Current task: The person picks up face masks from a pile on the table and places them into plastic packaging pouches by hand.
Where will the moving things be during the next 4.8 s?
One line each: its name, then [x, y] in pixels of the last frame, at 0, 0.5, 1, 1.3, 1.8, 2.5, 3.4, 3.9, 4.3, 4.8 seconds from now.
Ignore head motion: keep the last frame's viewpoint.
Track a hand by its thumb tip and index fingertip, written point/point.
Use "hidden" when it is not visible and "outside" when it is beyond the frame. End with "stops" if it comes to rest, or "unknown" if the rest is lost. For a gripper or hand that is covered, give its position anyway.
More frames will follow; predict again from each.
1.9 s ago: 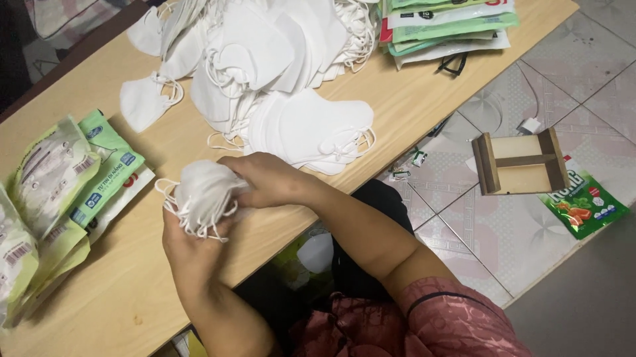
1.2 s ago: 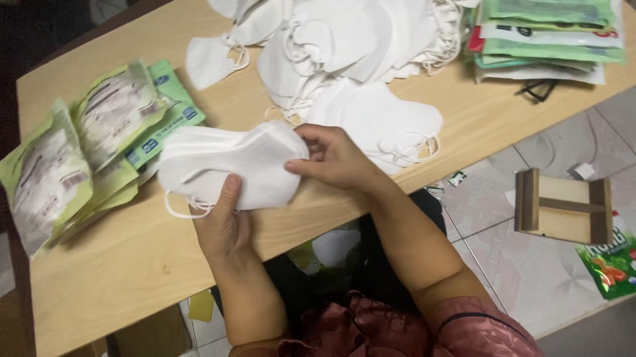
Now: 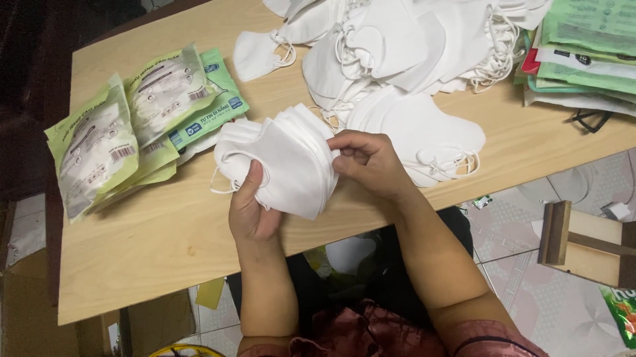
stack of white face masks: [278, 164] [281, 164] [280, 165] [281, 165] [282, 166] [283, 166] [282, 165] [287, 154] stops
right hand: [331, 161]/[323, 147] [331, 152]/[323, 124] [332, 164]/[322, 147] [332, 156]/[320, 135] [329, 155]/[320, 126] [330, 154]/[320, 129] [328, 154]/[315, 143] [331, 152]/[322, 128] [325, 161]/[316, 138] [328, 155]/[318, 126]

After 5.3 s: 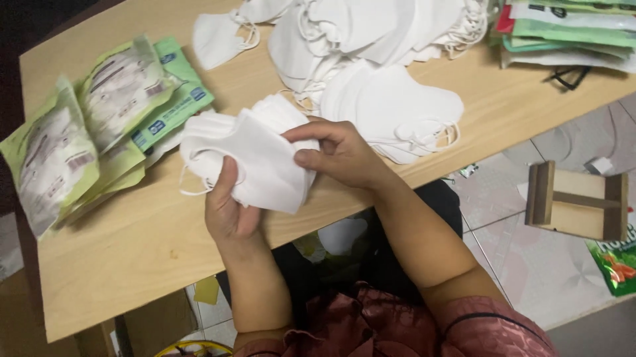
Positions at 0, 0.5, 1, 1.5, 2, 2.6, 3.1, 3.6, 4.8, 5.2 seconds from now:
stack of white face masks: [250, 156] [253, 157] [243, 155] [258, 159] [261, 151] [269, 156] [266, 154] [198, 151] [164, 166] [136, 237]
green Bao An pouch: outside outside outside outside outside outside outside outside hidden [301, 149]
left hand: [229, 155]/[229, 128] [228, 157]/[229, 129] [235, 153]/[204, 133] [274, 195]/[233, 147] [272, 175]/[254, 153] [278, 185]/[267, 164] [271, 180]/[268, 180] [228, 162]/[192, 147] [198, 175]/[152, 155] [164, 250]/[106, 220]
right hand: [295, 158]/[281, 137] [300, 153]/[286, 139] [295, 154]/[297, 84] [293, 161]/[282, 132] [295, 161]/[297, 146] [298, 161]/[309, 154] [298, 163]/[311, 156] [423, 64]/[412, 46] outside/[506, 8] [301, 193]/[297, 197]

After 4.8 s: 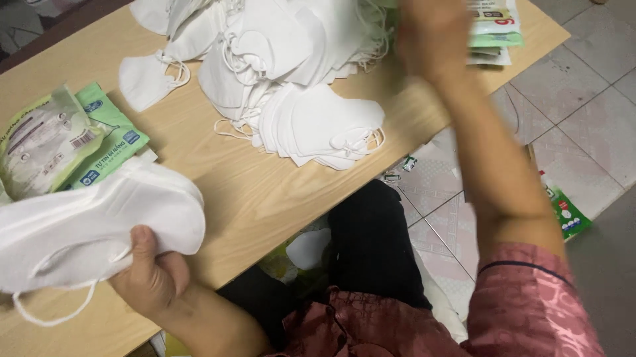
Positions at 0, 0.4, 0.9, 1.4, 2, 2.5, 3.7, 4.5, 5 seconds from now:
stack of white face masks: [99, 226] [78, 308] [242, 240] [324, 152] [323, 156] [327, 154] [322, 159] [261, 227] [264, 234]
green Bao An pouch: hidden [244, 180] [223, 179] [229, 194] [218, 195] [181, 249] [151, 259] [177, 248] [185, 245]
left hand: [139, 227]/[83, 217] [110, 314]/[39, 297] [234, 256]/[212, 251] [283, 242]/[271, 222] [214, 259]/[218, 248] [140, 286]/[133, 268] [191, 236]/[166, 210] [222, 233]/[213, 227] [223, 239]/[219, 229]
right hand: [379, 19]/[397, 32] [253, 221]/[250, 227] [271, 266]/[268, 239] [335, 160]/[339, 153] [338, 164]/[337, 157] [337, 166]/[341, 154] [334, 169]/[338, 161] [286, 219]/[274, 194] [279, 229]/[270, 206]

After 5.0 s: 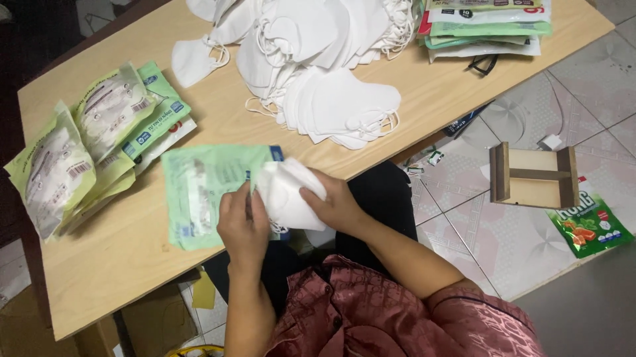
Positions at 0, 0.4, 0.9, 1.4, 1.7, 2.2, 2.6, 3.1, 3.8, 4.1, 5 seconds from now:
green Bao An pouch: [221, 196] [247, 195] [257, 205] [285, 250] [265, 217] [252, 206] [242, 208] [235, 204] [236, 165] [259, 77] [212, 82]
single white face mask: [194, 61] [194, 61] [194, 61] [194, 61] [194, 61] [194, 61] [188, 54] [196, 36] hidden hidden hidden
left hand: [252, 193]/[250, 184] [276, 197]/[275, 185] [299, 206]/[295, 190] [268, 236]/[270, 222] [223, 217]/[225, 210] [225, 209]/[220, 201] [205, 209]/[205, 233] [202, 208]/[213, 218] [200, 179]/[204, 169] [213, 199]/[200, 186] [223, 201]/[215, 191]
right hand: [303, 192]/[296, 171] [287, 197]/[282, 179] [287, 211]/[276, 195] [292, 218]/[277, 216] [292, 199]/[288, 165] [258, 150]/[259, 130] [227, 68]/[216, 65] [213, 35]/[223, 27] [260, 168]/[266, 148] [284, 66]/[282, 44] [245, 111]/[241, 99]

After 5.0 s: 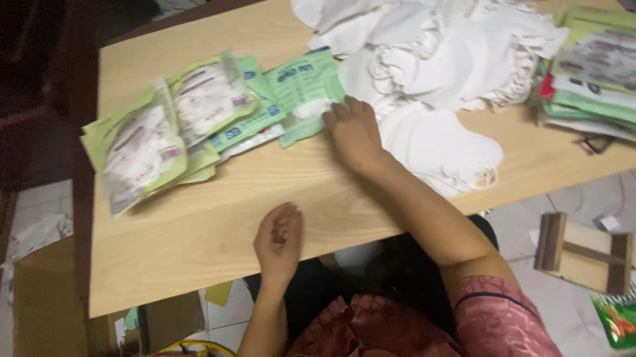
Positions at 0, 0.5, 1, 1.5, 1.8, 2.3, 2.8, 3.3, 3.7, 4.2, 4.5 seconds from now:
small bunch of white face masks: hidden [437, 138] [434, 142] [415, 126] [404, 131] [403, 138] [397, 146] [393, 145] [393, 147] [406, 142] [388, 145]
single white face mask: hidden hidden hidden hidden hidden hidden hidden hidden hidden [417, 124] [440, 103]
left hand: [295, 218]/[288, 206] [381, 186]/[375, 166] [380, 120]/[382, 119] [383, 117]/[383, 113] [371, 116]/[373, 115] [375, 114]/[369, 101] [366, 113]/[361, 112] [365, 110]/[360, 113] [360, 111]/[355, 113] [373, 116]/[365, 110] [367, 114]/[360, 106]
right hand: [331, 130]/[330, 117] [449, 137]/[460, 114] [455, 131]/[460, 119] [444, 110]/[442, 111] [444, 110]/[436, 98] [426, 113]/[425, 99] [427, 113]/[421, 106] [412, 119]/[416, 105] [408, 125]/[412, 111] [429, 107]/[437, 101] [476, 90]/[483, 87]

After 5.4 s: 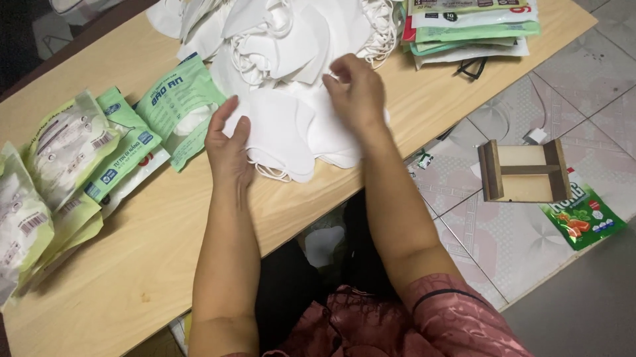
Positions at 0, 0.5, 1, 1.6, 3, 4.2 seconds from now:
single white face mask: [333, 124] [334, 120] [333, 81] [277, 127] hidden hidden
left hand: [248, 118]/[233, 100] [250, 121]/[246, 111] [241, 120]/[240, 110] [251, 118]/[232, 98] [236, 122]/[228, 106] [260, 122]/[253, 111]
right hand: [324, 84]/[329, 71] [341, 97]/[341, 90] [365, 56]/[372, 63] [334, 90]/[342, 78] [328, 118]/[330, 99] [269, 154]/[266, 141]

